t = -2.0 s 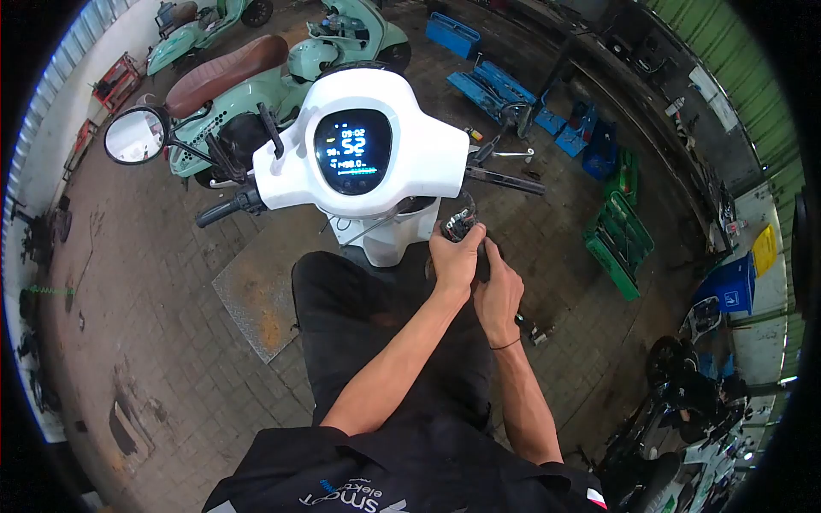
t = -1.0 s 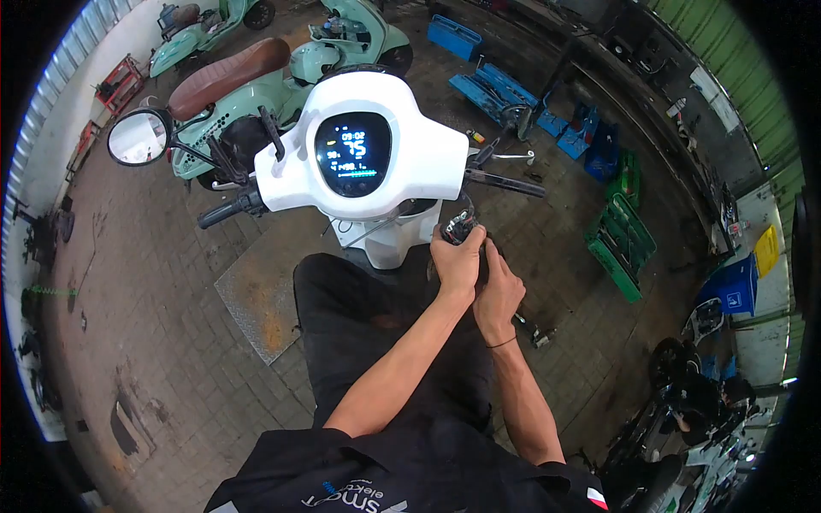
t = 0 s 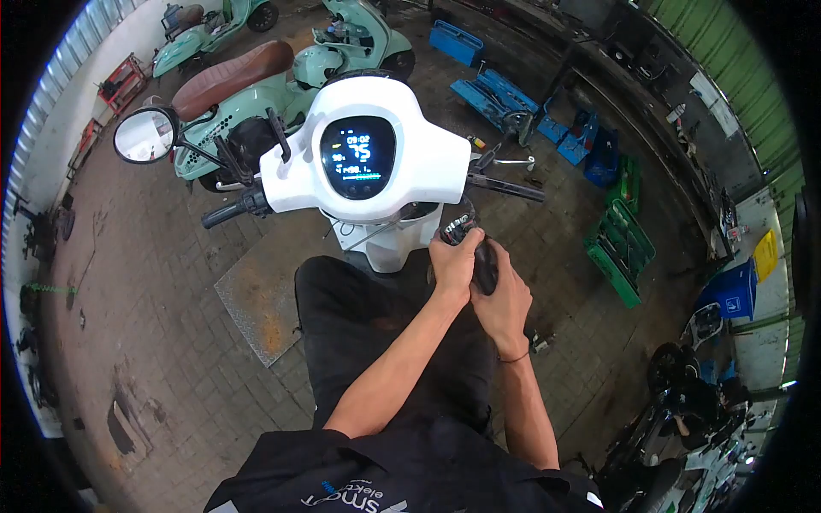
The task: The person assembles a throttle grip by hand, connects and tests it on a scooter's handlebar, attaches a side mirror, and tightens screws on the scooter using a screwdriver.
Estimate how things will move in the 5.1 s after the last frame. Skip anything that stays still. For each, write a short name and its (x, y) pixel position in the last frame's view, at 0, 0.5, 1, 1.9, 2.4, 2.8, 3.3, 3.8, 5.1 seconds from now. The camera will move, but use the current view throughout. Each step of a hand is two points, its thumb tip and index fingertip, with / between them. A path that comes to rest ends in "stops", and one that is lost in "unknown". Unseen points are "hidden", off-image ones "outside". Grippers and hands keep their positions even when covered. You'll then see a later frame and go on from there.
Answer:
black throttle grip with switch housing: (482, 258) (482, 265) (482, 265) (482, 263) (482, 264) (481, 263) (479, 264) (473, 264) (505, 245)
left hand: (481, 232)/(473, 227) (478, 231)/(474, 227) (476, 232)/(474, 230) (477, 231)/(475, 229) (475, 231)/(474, 229) (476, 231)/(475, 227) (474, 228)/(473, 227) (469, 230)/(471, 232) (507, 225)/(493, 228)
right hand: (475, 281)/(494, 240) (487, 306)/(491, 300) (480, 304)/(487, 301) (481, 302)/(487, 298) (480, 301)/(486, 303) (480, 301)/(487, 302) (480, 303)/(489, 301) (481, 310)/(488, 301) (505, 257)/(502, 227)

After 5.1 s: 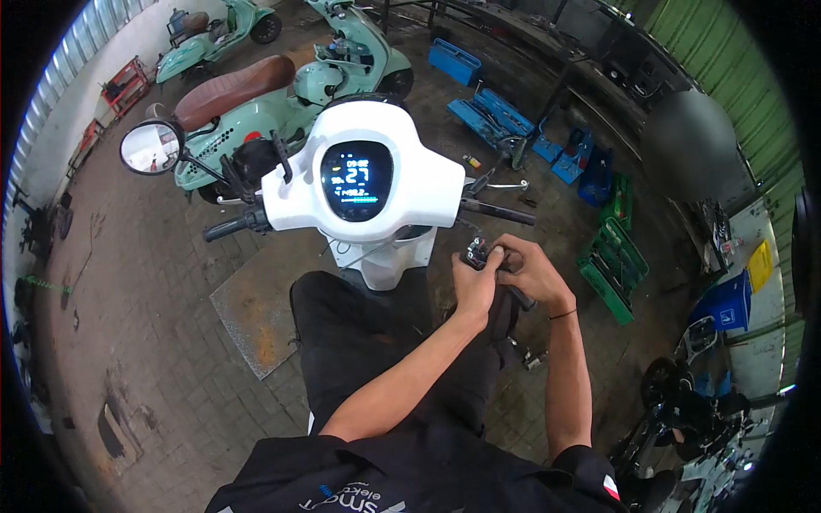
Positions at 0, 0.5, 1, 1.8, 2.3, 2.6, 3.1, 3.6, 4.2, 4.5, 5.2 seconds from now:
black throttle grip with switch housing: (496, 267) (520, 248) (530, 240) (530, 239) (547, 220) (542, 222) (543, 220) (545, 228) (533, 231) (533, 227) (507, 212)
round black side mirror with stem: (509, 149) (509, 149) (509, 149) (516, 109) (547, 99) (576, 95) (566, 156) (555, 185) (529, 212) (521, 202) (501, 185)
left hand: (499, 248)/(485, 250) (527, 238)/(510, 245) (531, 231)/(512, 244) (537, 228)/(519, 240) (534, 206)/(521, 229) (535, 215)/(520, 235) (534, 217)/(523, 232) (504, 235)/(513, 235) (494, 232)/(489, 233) (503, 219)/(481, 229) (492, 198)/(471, 219)
right hand: (496, 279)/(493, 250) (531, 256)/(519, 235) (543, 236)/(520, 233) (494, 133)/(493, 147) (524, 132)/(506, 145) (550, 117)/(525, 122) (580, 199)/(564, 206) (573, 235)/(556, 231) (576, 249)/(556, 238) (576, 238)/(549, 238) (555, 224)/(521, 216)

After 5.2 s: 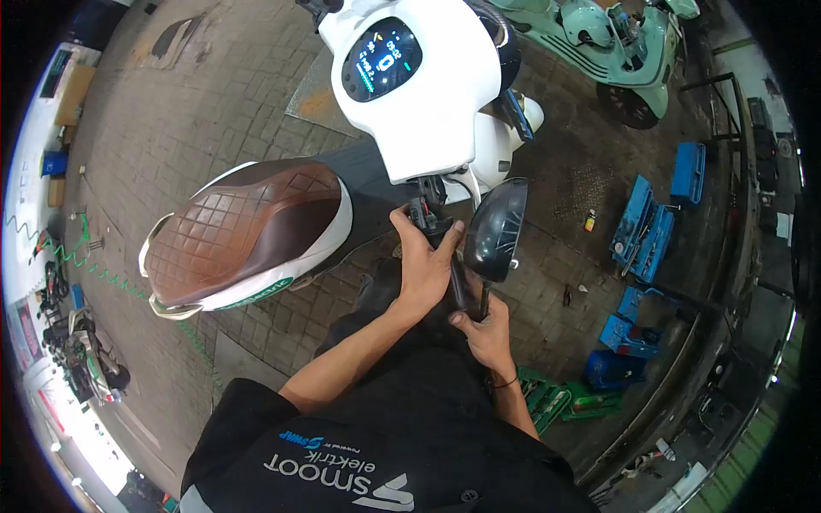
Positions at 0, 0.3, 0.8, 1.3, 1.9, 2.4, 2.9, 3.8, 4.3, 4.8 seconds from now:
black throttle grip with switch housing: (448, 250) (447, 245) (451, 246) (444, 239) (440, 235) (447, 231) (446, 234) (438, 210) (441, 206) (430, 206)
round black side mirror with stem: (494, 236) (497, 232) (506, 228) (524, 245) (544, 226) (578, 206) (698, 233) (585, 299) (580, 305) (549, 322)
left hand: (459, 225)/(423, 208) (457, 221)/(424, 207) (458, 219)/(426, 205) (457, 219)/(426, 206) (451, 211)/(416, 199) (458, 202)/(415, 178) (458, 203)/(422, 195) stops
right hand: (444, 319)/(459, 273) (439, 315)/(457, 270) (447, 316)/(457, 271) (493, 304)/(492, 289) (532, 273)/(523, 264) (566, 252)/(555, 258) (624, 227)/(614, 213) (458, 202)/(470, 189) (457, 199)/(446, 171) (440, 201)/(437, 187)

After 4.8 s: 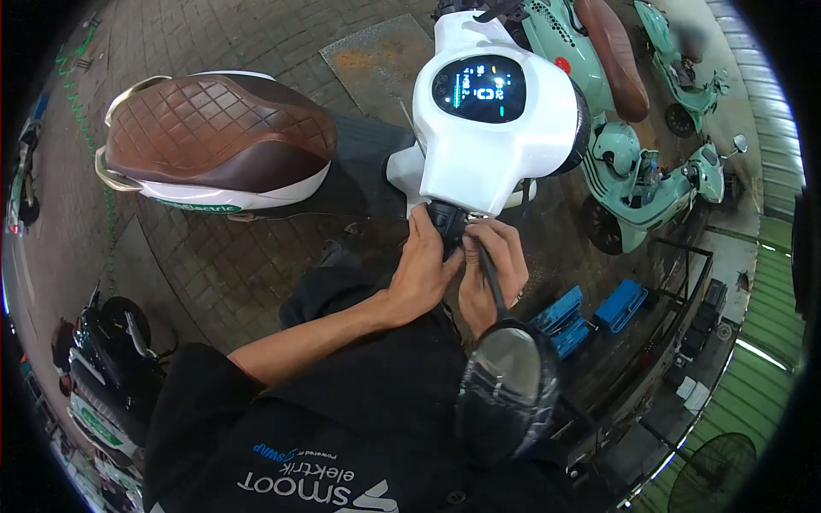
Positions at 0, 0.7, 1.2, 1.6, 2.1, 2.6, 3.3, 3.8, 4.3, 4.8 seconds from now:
black throttle grip with switch housing: (446, 235) (447, 224) (442, 224) (443, 230) (448, 224) (449, 225) (431, 260) hidden hidden hidden
round black side mirror with stem: (507, 377) (501, 379) (483, 384) (516, 387) (525, 376) (507, 365) (537, 384) hidden hidden hidden
left hand: (462, 247)/(434, 215) (447, 253)/(436, 212) (457, 252)/(431, 205) (449, 255)/(427, 213) (456, 249)/(437, 211) (456, 241)/(433, 211) (418, 257)/(411, 202) (374, 222)/(375, 211) (389, 200)/(389, 196) (359, 204)/(365, 198)
right hand: (465, 239)/(473, 229) (452, 227)/(470, 219) (455, 227)/(470, 218) (455, 231)/(468, 226) (463, 224)/(474, 219) (463, 235)/(474, 223) (454, 227)/(469, 224) (516, 279)/(537, 273) (527, 280)/(547, 277) (539, 300)/(563, 296)

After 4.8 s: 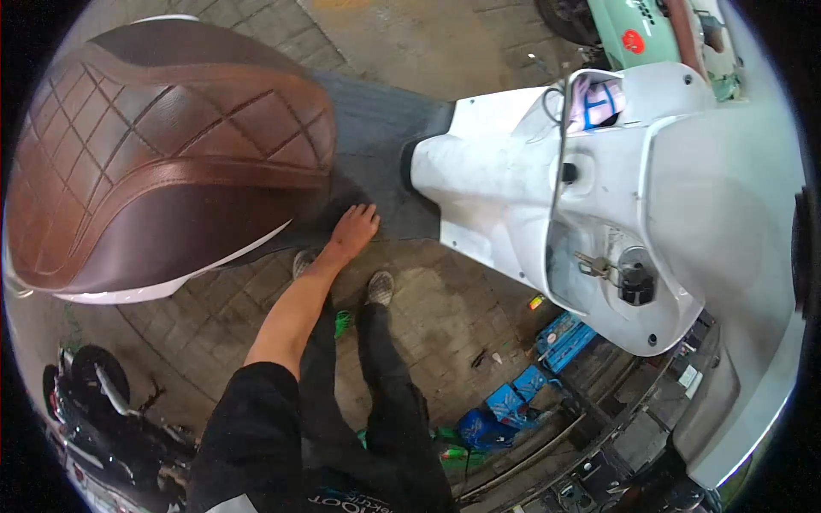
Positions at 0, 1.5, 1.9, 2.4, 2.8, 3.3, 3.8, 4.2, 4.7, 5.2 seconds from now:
black throttle grip with switch housing: hidden outside (686, 509) (636, 498) (625, 510) (637, 505) (640, 502) (642, 503) (638, 498) (642, 494)
left hand: (365, 223)/(373, 211) (530, 432)/(519, 419) outside outside (671, 475)/(666, 473) (671, 479)/(669, 487) (673, 475)/(674, 484) (679, 475)/(670, 485) (670, 471)/(660, 481) (671, 474)/(660, 484)
right hand: (682, 455)/(696, 434) (699, 506)/(701, 472) (678, 512)/(704, 480) (682, 483)/(682, 472) (709, 450)/(696, 446) (655, 429)/(663, 415) (658, 444)/(667, 427) (666, 434)/(674, 425) (667, 426)/(670, 416) (671, 416)/(664, 408)

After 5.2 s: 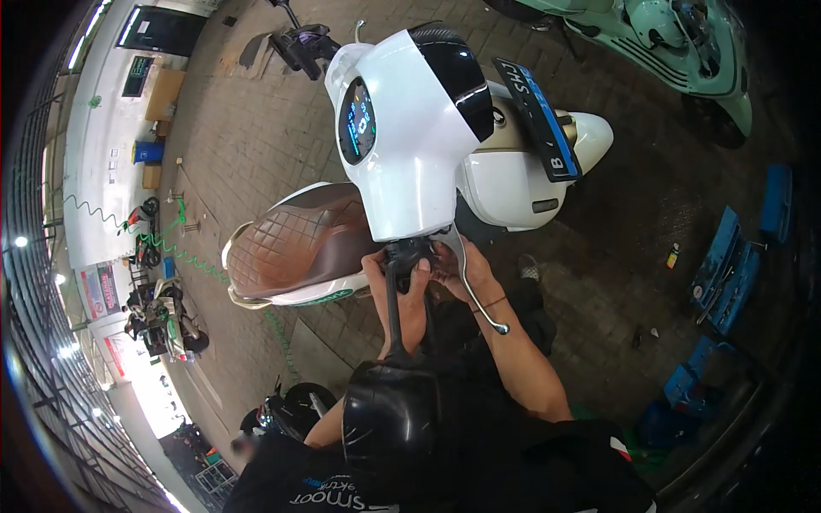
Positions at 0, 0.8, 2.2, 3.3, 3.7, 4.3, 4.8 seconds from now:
black throttle grip with switch housing: (421, 281) (410, 269) (416, 272) (413, 261) (424, 258) (425, 254) (452, 226)
round black side mirror with stem: (394, 407) (442, 415) (423, 417) (498, 396) (524, 393) (532, 398) hidden
left hand: (423, 262)/(397, 257) (428, 263)/(397, 260) (422, 255)/(396, 252) (429, 269)/(394, 251) (431, 267)/(401, 252) (439, 266)/(410, 254) (474, 239)/(445, 227)
right hand: (436, 234)/(431, 232) (423, 290)/(411, 263) (500, 251)/(490, 237) (424, 238)/(441, 245) (438, 240)/(444, 237) (442, 238)/(446, 238) (405, 222)/(408, 228)

